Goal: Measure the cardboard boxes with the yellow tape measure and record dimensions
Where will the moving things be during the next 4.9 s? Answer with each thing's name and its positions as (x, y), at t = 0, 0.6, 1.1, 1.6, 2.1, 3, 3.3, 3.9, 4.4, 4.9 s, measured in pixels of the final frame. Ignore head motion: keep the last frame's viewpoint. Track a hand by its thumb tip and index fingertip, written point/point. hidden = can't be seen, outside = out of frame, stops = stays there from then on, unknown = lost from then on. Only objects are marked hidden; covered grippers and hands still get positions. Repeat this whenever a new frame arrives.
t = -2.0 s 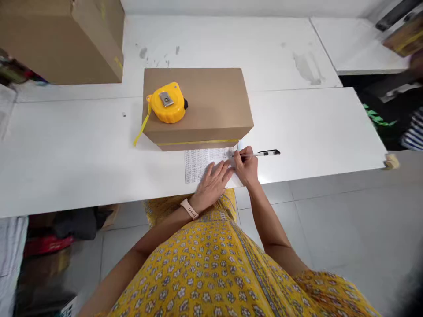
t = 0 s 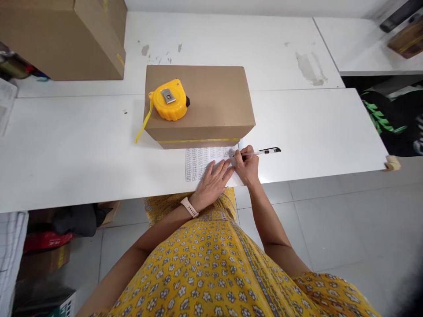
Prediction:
black and clear pen: (258, 152) (259, 153) (260, 152) (260, 152) (260, 151) (262, 152) (262, 152) (272, 159) (268, 152) (264, 150)
right hand: (236, 150)/(241, 157) (236, 150)/(241, 156) (237, 150)/(242, 156) (238, 149)/(242, 155) (238, 150)/(243, 156) (240, 149)/(243, 156) (241, 149)/(244, 156) (254, 146)/(254, 154) (242, 149)/(246, 155) (240, 150)/(244, 155)

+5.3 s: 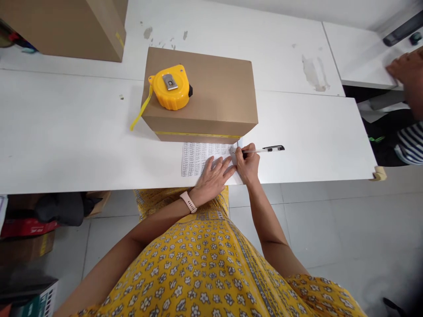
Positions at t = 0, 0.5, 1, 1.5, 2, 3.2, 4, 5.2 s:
black and clear pen: (261, 150) (261, 150) (261, 150) (261, 150) (260, 150) (246, 157) stops
yellow tape measure: (171, 88) (171, 88) (171, 88) (171, 88) (171, 88) (171, 88) (206, 148) (113, 70)
left hand: (224, 184)/(235, 166) (223, 184)/(235, 166) (223, 184)/(235, 166) (223, 183)/(235, 166) (223, 184)/(235, 166) (229, 188)/(234, 171) (208, 158)/(205, 129) (101, 46)/(115, 63)
right hand: (237, 148)/(241, 154) (238, 148)/(241, 153) (238, 147)/(241, 154) (238, 147)/(241, 154) (237, 148)/(241, 154) (259, 150)/(256, 135) (250, 149)/(233, 144) (243, 81)/(247, 93)

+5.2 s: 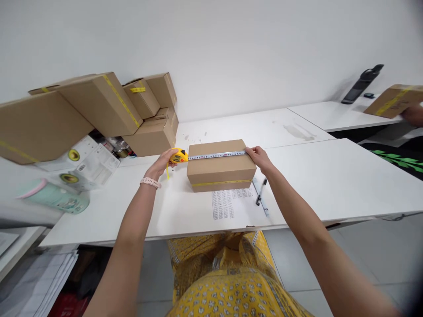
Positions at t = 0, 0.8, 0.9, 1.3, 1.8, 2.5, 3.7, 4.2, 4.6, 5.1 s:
yellow tape measure: (178, 157) (179, 159) (184, 171) (225, 198) (230, 206) (186, 191) (226, 242) (233, 246) (220, 248) (176, 210)
cardboard box with yellow tape stripe: (221, 165) (221, 165) (221, 165) (221, 165) (221, 165) (222, 164) (222, 167) (221, 168) (221, 167) (223, 182)
left hand: (179, 150)/(180, 154) (180, 154)/(184, 158) (188, 170)/(195, 169) (226, 193)/(231, 192) (231, 194)/(237, 196) (191, 187)/(186, 181) (233, 244)/(229, 223) (241, 254)/(237, 230) (223, 260)/(226, 228) (180, 209)/(176, 196)
right hand: (244, 148)/(250, 154) (250, 142)/(253, 151) (250, 135)/(252, 145) (218, 135)/(222, 141) (216, 141)/(221, 146) (254, 159)/(251, 153) (244, 150)/(230, 141) (242, 153)/(228, 145) (244, 151)/(233, 139) (250, 168)/(257, 149)

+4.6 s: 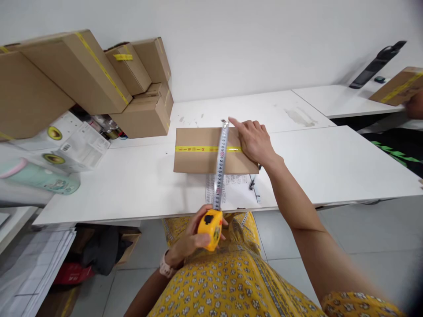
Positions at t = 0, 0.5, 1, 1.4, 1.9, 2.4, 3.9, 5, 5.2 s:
black and clear pen: (254, 178) (254, 178) (254, 178) (254, 178) (254, 178) (254, 178) (265, 188) (249, 182) (249, 181)
yellow tape measure: (210, 229) (169, 193) (185, 171) (190, 185) (225, 225) (228, 213) (199, 144) stops
cardboard box with yellow tape stripe: (215, 151) (216, 166) (221, 141) stops
left hand: (212, 240)/(217, 211) (171, 192)/(167, 180) (192, 171)/(185, 163) (200, 194)/(193, 177) (227, 248)/(228, 215) (232, 231)/(225, 196) (237, 209)/(234, 191) (238, 211)/(235, 195) (238, 210)/(234, 195)
right hand: (240, 134)/(230, 120) (246, 152)/(255, 132) (244, 145)/(253, 133) (271, 145)/(271, 138) (290, 174)/(285, 169) (237, 203)/(234, 196) (262, 182)/(251, 180) (233, 182)/(238, 185) (233, 181)/(237, 185)

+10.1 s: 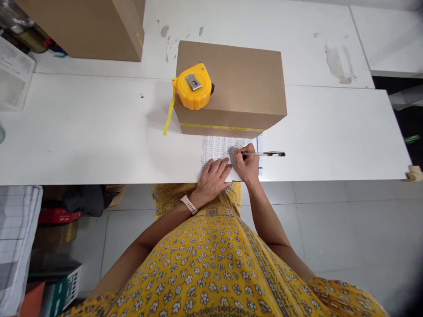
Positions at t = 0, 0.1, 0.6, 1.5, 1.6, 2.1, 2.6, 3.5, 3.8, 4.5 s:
black and clear pen: (262, 154) (262, 154) (262, 155) (263, 154) (263, 154) (276, 170) (288, 166) stops
yellow tape measure: (194, 87) (194, 87) (194, 87) (194, 87) (194, 87) (194, 87) (193, 87) (202, 120) (133, 56) (147, 67)
left hand: (231, 182)/(230, 165) (230, 182)/(230, 165) (231, 182)/(230, 165) (231, 182)/(230, 165) (231, 182)/(230, 165) (232, 182)/(231, 167) (206, 102)/(194, 74) (215, 113)/(207, 96) (130, 23)/(132, 39) (147, 42)/(150, 57)
right hand: (235, 150)/(241, 156) (236, 150)/(241, 155) (237, 150)/(241, 155) (237, 151)/(241, 156) (237, 150)/(241, 155) (265, 148)/(264, 148) (283, 153)/(287, 137) (300, 112)/(276, 132) (341, 51)/(318, 86) (271, 73)/(272, 91)

